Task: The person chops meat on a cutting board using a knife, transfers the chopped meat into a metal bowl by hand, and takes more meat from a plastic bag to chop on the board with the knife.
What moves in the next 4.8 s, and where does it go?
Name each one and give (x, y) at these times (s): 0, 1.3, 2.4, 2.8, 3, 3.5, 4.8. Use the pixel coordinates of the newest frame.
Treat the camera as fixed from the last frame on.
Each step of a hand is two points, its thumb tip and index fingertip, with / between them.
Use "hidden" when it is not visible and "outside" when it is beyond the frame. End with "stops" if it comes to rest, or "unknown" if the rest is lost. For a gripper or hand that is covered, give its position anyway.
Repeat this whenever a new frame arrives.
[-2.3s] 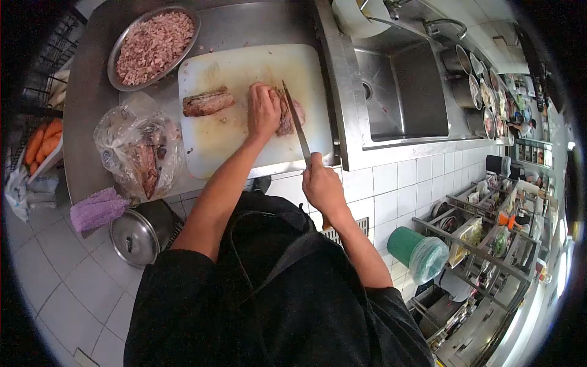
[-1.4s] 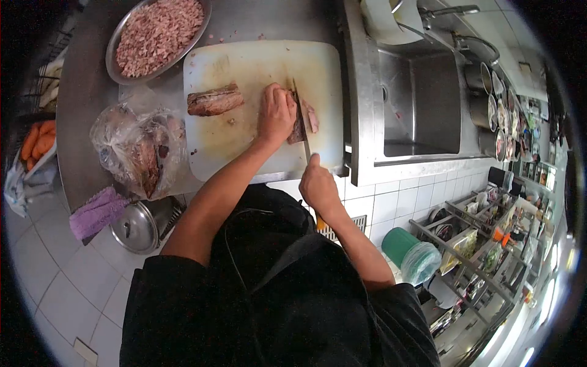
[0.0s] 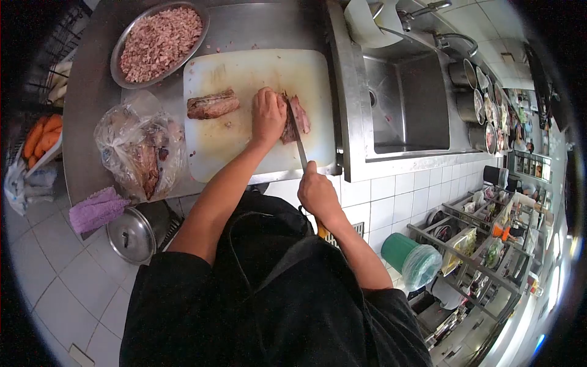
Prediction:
long knife with yellow handle: (303, 158) (304, 165) (294, 133) (303, 128) (297, 137) (300, 152) (298, 155)
right hand: (306, 178)/(310, 174) (306, 186)/(312, 183) (295, 156)/(302, 152) (301, 150)/(310, 147) (299, 161)/(308, 159) (301, 177)/(311, 176) (299, 179)/(308, 178)

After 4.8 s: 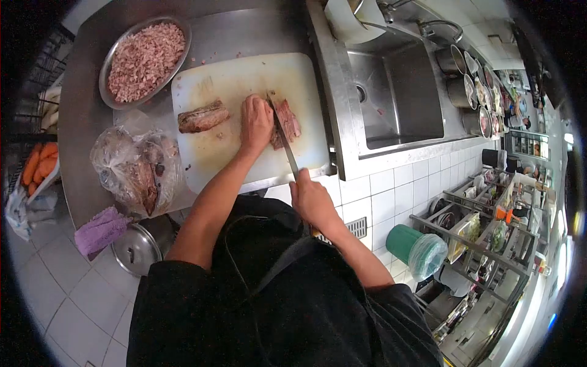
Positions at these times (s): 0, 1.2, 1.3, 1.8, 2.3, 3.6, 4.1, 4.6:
long knife with yellow handle: (291, 160) (283, 138) (282, 136) (294, 168) (291, 164) (277, 124) (290, 139) (288, 160)
right hand: (293, 183)/(302, 181) (283, 160)/(295, 158) (283, 158)/(293, 157) (295, 195)/(306, 191) (290, 185)/(300, 183) (276, 150)/(285, 146) (288, 167)/(300, 166) (287, 181)/(299, 180)

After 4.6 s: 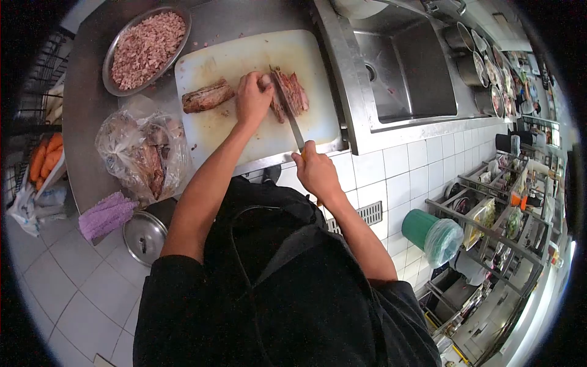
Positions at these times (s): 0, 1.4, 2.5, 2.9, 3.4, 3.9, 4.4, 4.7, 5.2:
long knife with yellow handle: (296, 133) (299, 132) (288, 134) (286, 129) (280, 112) (286, 115) (288, 141) (287, 140) (286, 133)
left hand: (269, 85)/(259, 76) (271, 112)/(260, 105) (271, 111)/(269, 105) (270, 111)/(267, 104) (272, 109)/(270, 105) (263, 106)/(262, 102) (259, 93)/(258, 87) stops
right hand: (296, 155)/(309, 154) (300, 154)/(310, 151) (291, 158)/(300, 156) (288, 153)/(298, 151) (283, 131)/(291, 127) (288, 135)/(300, 131) (292, 163)/(302, 161) (291, 161)/(301, 160) (289, 156)/(297, 154)

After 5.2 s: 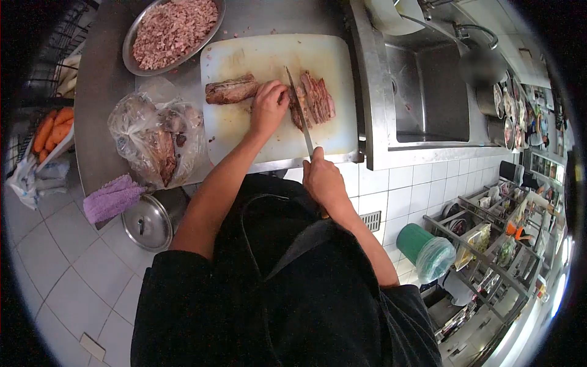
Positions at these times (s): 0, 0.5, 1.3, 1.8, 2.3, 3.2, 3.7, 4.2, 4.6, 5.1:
long knife with yellow handle: (308, 139) (304, 133) (310, 152) (313, 157) (303, 129) (321, 166) (323, 179) (325, 174) (323, 169) (317, 162)
left hand: (285, 94)/(283, 87) (285, 95)/(283, 88) (287, 93)/(285, 90) (286, 93)/(285, 89) (281, 91)/(281, 87) (295, 122)/(294, 118) stops
right hand: (308, 163)/(317, 162) (303, 156)/(313, 155) (309, 174)/(319, 171) (313, 182)/(323, 180) (301, 151)/(313, 149) (320, 189)/(331, 189) (325, 204)/(335, 203) (327, 197)/(336, 197) (325, 193)/(334, 191) (319, 186)/(327, 183)

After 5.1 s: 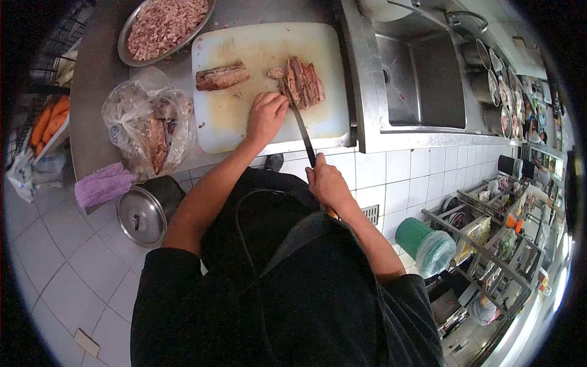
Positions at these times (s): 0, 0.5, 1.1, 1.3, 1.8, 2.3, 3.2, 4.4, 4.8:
long knife with yellow handle: (307, 145) (315, 158) (320, 160) (308, 153) (311, 150) (308, 140) (297, 121) (305, 129) (300, 132)
left hand: (286, 104)/(284, 98) (287, 104)/(285, 99) (270, 90)/(266, 80) (268, 81)/(267, 71) stops
right hand: (310, 169)/(318, 166) (321, 187)/(330, 183) (323, 187)/(333, 186) (313, 179)/(322, 177) (313, 174)/(323, 173) (310, 163)/(319, 162) (297, 140)/(307, 140) (307, 152)/(316, 151) (302, 152)/(312, 149)

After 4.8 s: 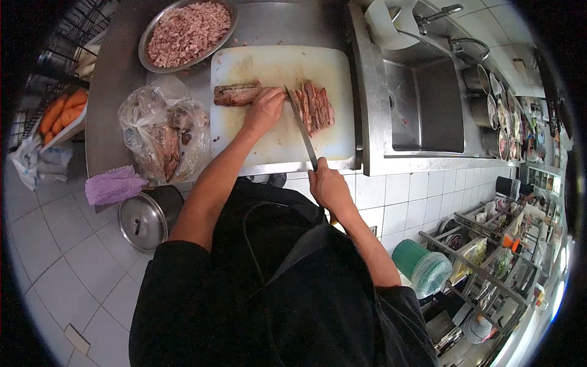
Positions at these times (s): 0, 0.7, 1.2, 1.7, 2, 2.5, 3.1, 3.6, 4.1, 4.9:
long knife with yellow handle: (311, 153) (309, 149) (352, 167) (350, 171) (345, 164) (336, 127) (343, 128) (333, 120) (332, 108) (333, 123)
left hand: (282, 101)/(283, 96) (283, 98)/(284, 94) (325, 112)/(330, 108) (330, 113)/(332, 111) (330, 113)/(332, 109) (327, 112)/(330, 106) (326, 104)/(327, 99) (324, 106)/(326, 98) stops
right hand: (311, 172)/(321, 171) (310, 168)/(318, 165) (346, 186)/(354, 189) (348, 191)/(354, 193) (345, 183)/(351, 182) (335, 141)/(340, 139) (343, 142)/(350, 139) (333, 135)/(338, 132) (331, 121)/(339, 106) (330, 142)/(342, 106)

